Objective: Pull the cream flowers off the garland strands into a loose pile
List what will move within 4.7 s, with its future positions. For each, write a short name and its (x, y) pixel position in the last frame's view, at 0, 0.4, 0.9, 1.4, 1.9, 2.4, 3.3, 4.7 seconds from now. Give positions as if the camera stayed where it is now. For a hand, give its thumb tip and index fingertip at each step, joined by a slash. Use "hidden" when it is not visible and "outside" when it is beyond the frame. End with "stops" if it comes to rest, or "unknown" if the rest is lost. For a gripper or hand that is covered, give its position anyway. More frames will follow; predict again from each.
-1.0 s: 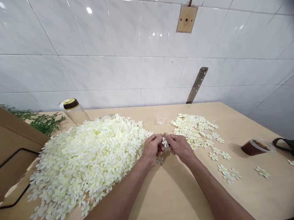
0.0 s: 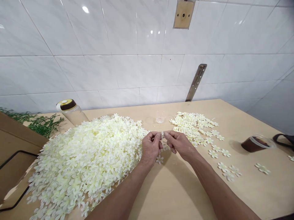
flat cream fabric flower: (262, 169) (262, 169) (262, 169) (236, 169) (244, 169) (244, 169) (244, 169) hidden
flat cream fabric flower: (291, 158) (291, 158) (291, 158) (291, 158) outside (268, 160) (214, 163) hidden
left hand: (161, 133)/(161, 138) (161, 134)/(161, 139) (192, 163)/(189, 168) (192, 165)/(188, 170) (192, 164)/(189, 169) (191, 163)/(187, 168) (200, 177)/(201, 160) (208, 157)/(208, 151)
right hand: (165, 133)/(162, 138) (169, 130)/(170, 138) (195, 130)/(191, 129) (236, 162)/(246, 155) (287, 164)/outside (290, 169)/(281, 166) (213, 164)/(208, 156) (228, 163)/(226, 169)

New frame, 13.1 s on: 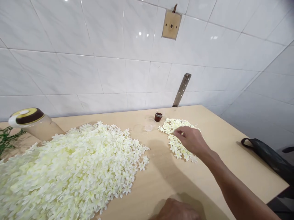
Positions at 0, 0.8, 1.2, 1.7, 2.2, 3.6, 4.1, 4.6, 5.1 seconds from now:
small stack of cream fabric flowers: hidden (180, 151) (170, 158) (160, 155) (163, 157) (164, 158) (161, 157) (162, 157) (161, 161)
left hand: outside (197, 212)/outside (167, 158)/(166, 158) (159, 152)/(159, 161) (162, 153)/(163, 163) (164, 156)/(162, 164) (162, 155)/(161, 160) (162, 156)/(161, 161) (162, 157)/(161, 163)
right hand: (174, 134)/(173, 135) (186, 153)/(183, 152) (172, 155)/(170, 155) (162, 158)/(157, 152) (166, 157)/(158, 155) (163, 159)/(158, 158) unknown

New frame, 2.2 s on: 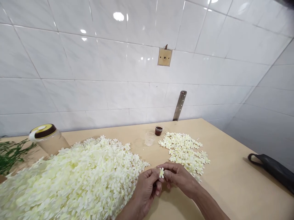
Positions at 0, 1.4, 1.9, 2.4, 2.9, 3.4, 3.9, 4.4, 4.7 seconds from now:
left hand: (160, 168)/(162, 180) (163, 171)/(161, 181) (161, 170)/(160, 177) (161, 171)/(160, 177) (161, 173)/(160, 180) (161, 171)/(159, 176) (162, 172)/(161, 178) (163, 174)/(162, 177) (163, 173)/(160, 173)

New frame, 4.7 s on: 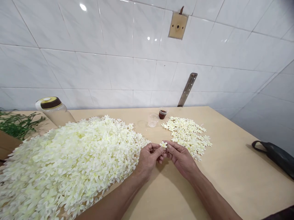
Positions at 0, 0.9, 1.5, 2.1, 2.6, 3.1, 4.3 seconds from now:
small stack of cream fabric flowers: (164, 145) (164, 153) (163, 148) (165, 150) (163, 152) (163, 148) (165, 150)
left hand: (166, 148)/(162, 149) (164, 151)/(162, 155) (164, 146)/(162, 150) (165, 146)/(163, 152) (164, 148)/(162, 153) (167, 149)/(163, 149) (166, 147)/(166, 154)
right hand: (169, 147)/(164, 143) (164, 149)/(162, 154) (165, 149)/(162, 149) (168, 148)/(165, 149) (164, 150)/(162, 153) (167, 147)/(164, 148) (169, 148)/(164, 147)

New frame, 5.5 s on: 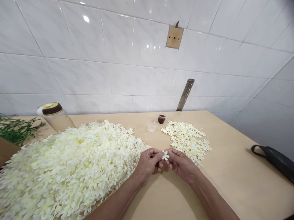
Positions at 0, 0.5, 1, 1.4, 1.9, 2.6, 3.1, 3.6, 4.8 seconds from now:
right hand: (169, 152)/(165, 154) (163, 158)/(162, 159) (166, 157)/(165, 161) (164, 156)/(163, 152) (163, 156)/(158, 152) (165, 157)/(161, 157) (167, 155)/(162, 146) (163, 156)/(161, 148) (165, 157)/(162, 148)

